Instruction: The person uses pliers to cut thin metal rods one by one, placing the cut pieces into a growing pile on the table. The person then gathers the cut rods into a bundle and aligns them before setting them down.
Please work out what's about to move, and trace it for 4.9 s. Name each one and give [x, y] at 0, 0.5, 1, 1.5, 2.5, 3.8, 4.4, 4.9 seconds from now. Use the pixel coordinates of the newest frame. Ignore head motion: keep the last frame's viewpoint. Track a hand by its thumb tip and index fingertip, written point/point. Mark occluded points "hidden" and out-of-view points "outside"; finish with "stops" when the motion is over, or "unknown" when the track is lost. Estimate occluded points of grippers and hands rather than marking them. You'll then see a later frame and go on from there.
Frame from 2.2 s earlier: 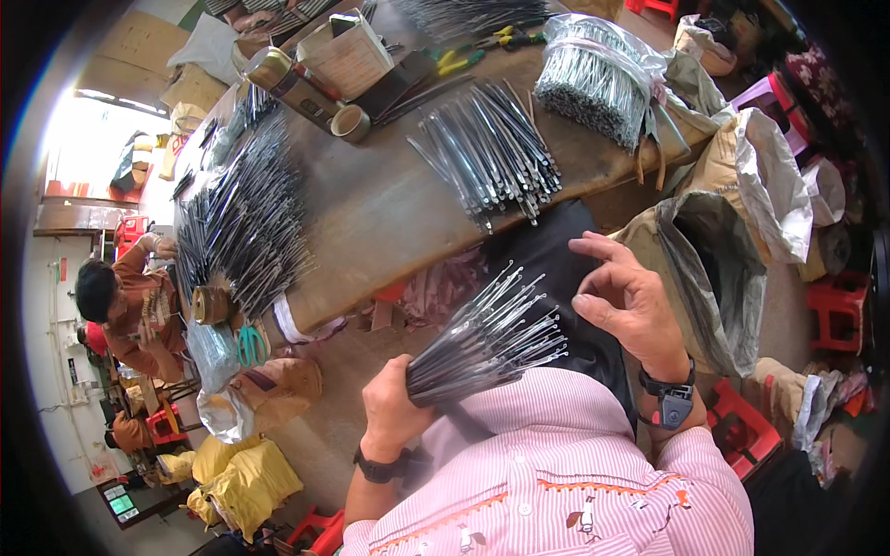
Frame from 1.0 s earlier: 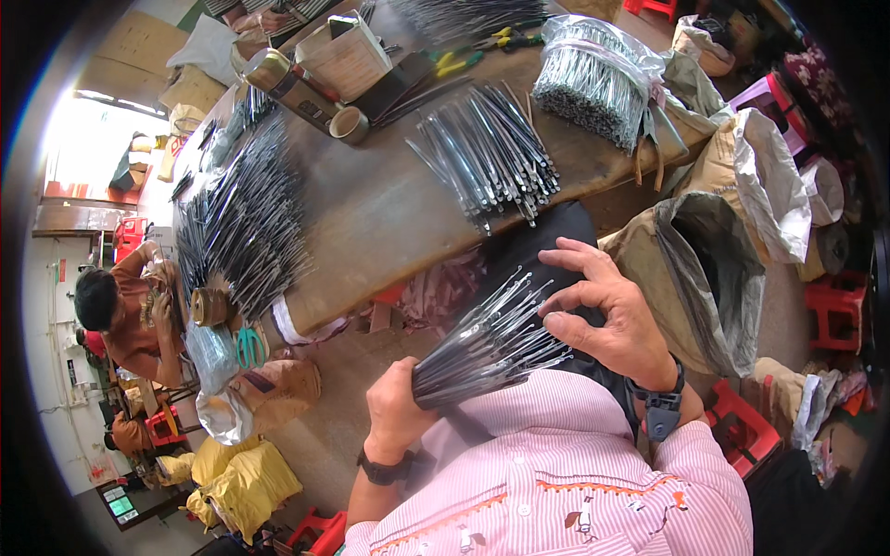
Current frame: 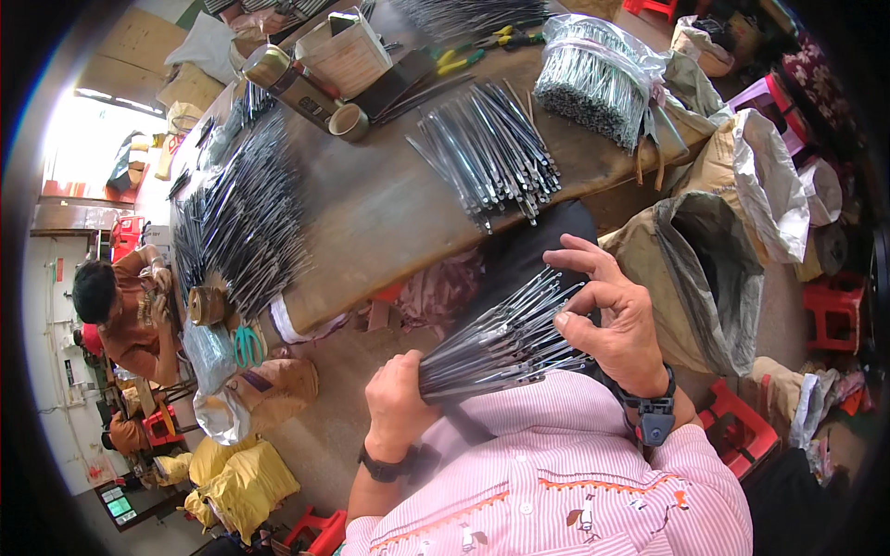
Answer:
bundle of thin dark metal rods with looped tips: [494, 347] [479, 343] [476, 341] [477, 342] [469, 332] [476, 329] stops
left hand: [439, 379]/[421, 354] [432, 380]/[412, 353] [430, 380]/[411, 352] [432, 386]/[413, 353] [440, 394]/[422, 359] [454, 402]/[438, 373] stops
right hand: [557, 325]/[565, 325] [570, 338]/[566, 325] [556, 341]/[555, 328] [553, 338]/[560, 327] [592, 293]/[597, 285] [546, 319]/[553, 309] [545, 316]/[551, 296] [538, 318]/[545, 312]

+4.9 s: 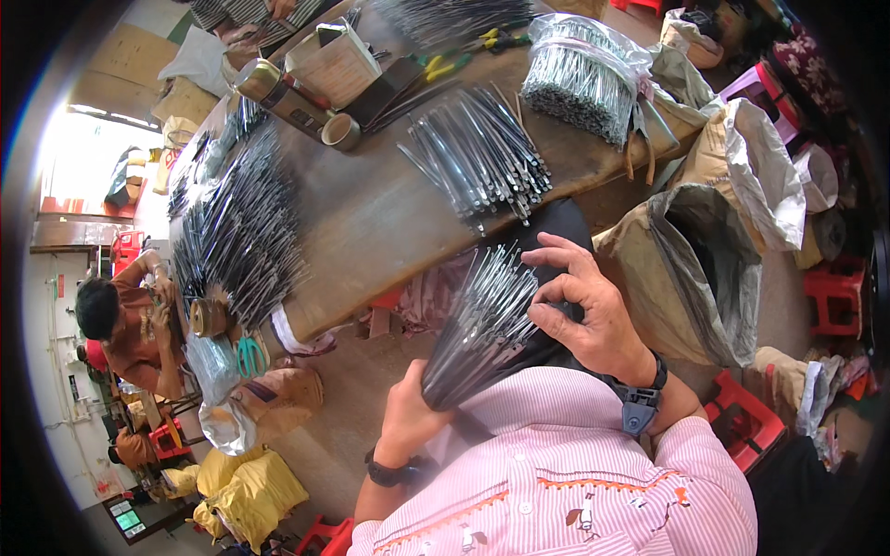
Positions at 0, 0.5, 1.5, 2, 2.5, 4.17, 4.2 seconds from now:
bundle of thin dark metal rods with looped tips: [477, 332] [490, 332] [444, 340] [437, 345] [457, 347] [480, 352] [480, 352]
left hand: [451, 403]/[436, 370] [459, 405]/[442, 375] [450, 445]/[454, 403] [442, 453]/[456, 417] [442, 455]/[477, 420] [455, 453]/[487, 411] [455, 453]/[487, 412]
right hand: [532, 317]/[539, 311] [544, 309]/[549, 303] [590, 262]/[576, 256] [561, 281]/[560, 266] [519, 302]/[516, 294] [526, 313]/[526, 302] [525, 313]/[525, 301]

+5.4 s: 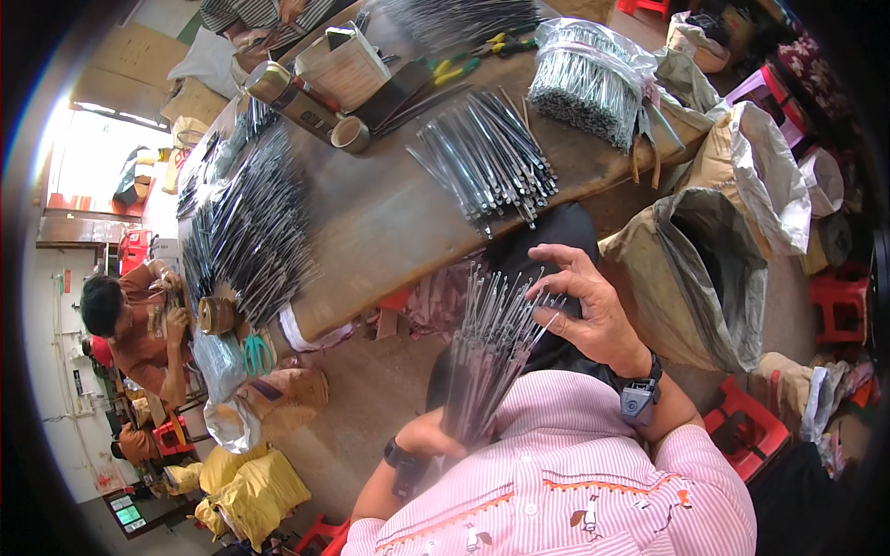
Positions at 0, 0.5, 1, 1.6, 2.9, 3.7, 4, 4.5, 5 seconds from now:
bundle of thin dark metal rods with looped tips: [488, 354] [487, 350] [486, 350] [493, 350] [498, 358] [507, 365] [506, 363] [509, 356] [497, 368]
right hand: [537, 318]/[537, 299] [532, 309]/[539, 292] [529, 310]/[523, 292] [544, 296]/[546, 290] [609, 236]/[556, 204] [587, 256]/[503, 244] [565, 267]/[490, 254] [593, 227]/[493, 224] [511, 281]/[453, 261]

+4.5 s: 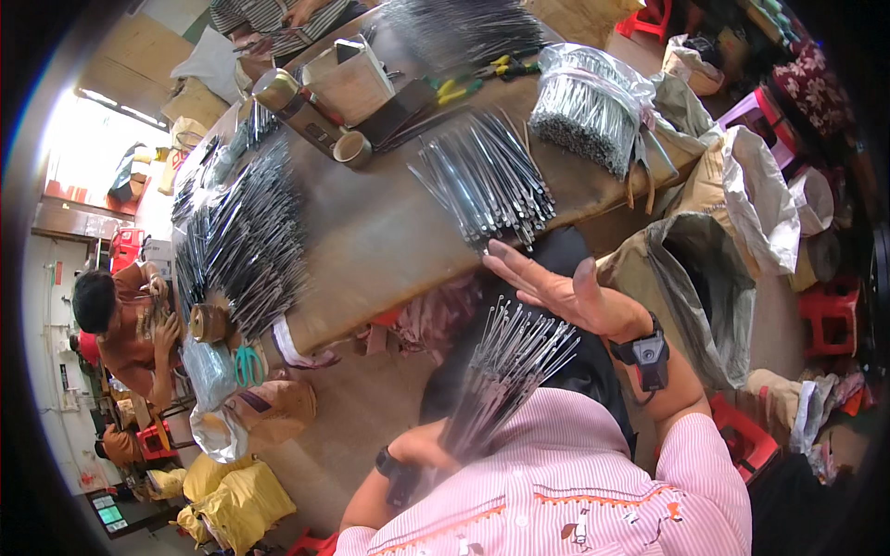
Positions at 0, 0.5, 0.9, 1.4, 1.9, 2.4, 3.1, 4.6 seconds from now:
bundle of thin dark metal rods with looped tips: [503, 375] [492, 387] [348, 347] [201, 279] [223, 214] [238, 202] [247, 200] [245, 193]
left hand: [457, 476]/[494, 429] [458, 477]/[478, 444] [349, 443]/[355, 403] [217, 345]/[208, 324] [208, 269]/[199, 247] [217, 255]/[211, 232] [218, 251]/[219, 222] [218, 246]/[220, 207]
right hand: [593, 253]/[493, 247] [515, 303]/[454, 281] [408, 271]/[398, 244] [400, 290]/[387, 243] [396, 304]/[389, 250] unknown

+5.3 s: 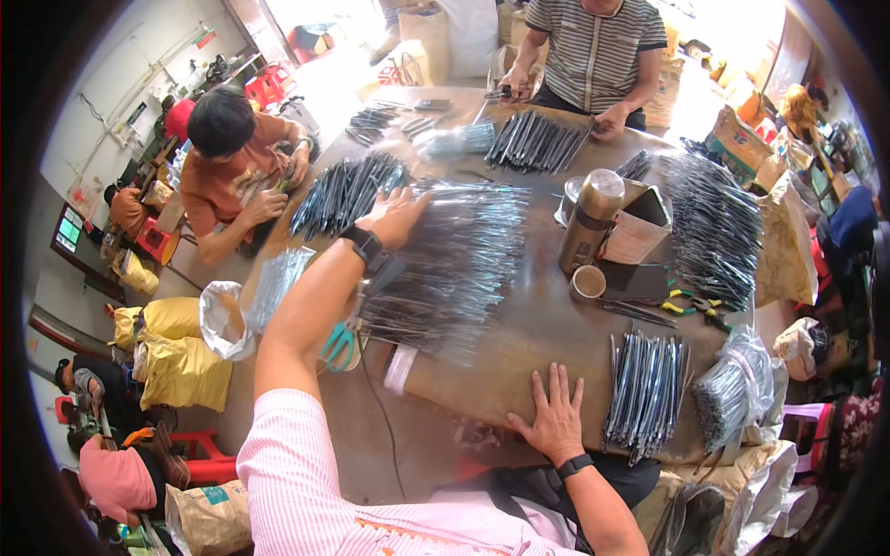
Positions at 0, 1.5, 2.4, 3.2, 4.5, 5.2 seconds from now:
bundle of dark metal rods with flat silver ends: [645, 392] [645, 392] [653, 393] [601, 417] [663, 396] [640, 383]
left hand: [395, 229]/[430, 192] [530, 429]/[550, 399] [632, 414]/[634, 384] [607, 423]/[602, 417] [644, 412]/[648, 357] [632, 403]/[631, 355]

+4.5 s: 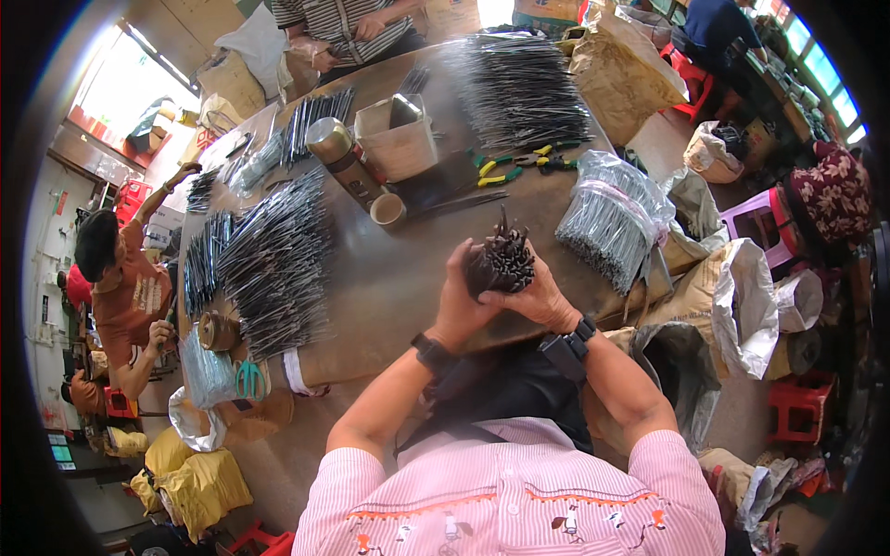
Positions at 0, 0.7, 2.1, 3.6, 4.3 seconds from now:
bundle of dark metal rods with flat silver ends: [501, 267] [469, 267] [482, 265] [494, 259] [484, 258]
left hand: [506, 291]/[467, 240] [491, 289]/[461, 247] [490, 253]/[490, 257] [466, 270]/[466, 261] [444, 271]/[440, 263]
right hand: [484, 298]/[498, 231] [461, 304]/[472, 231] [484, 218]/[482, 234] [471, 280]/[489, 238] [494, 274]/[511, 236]

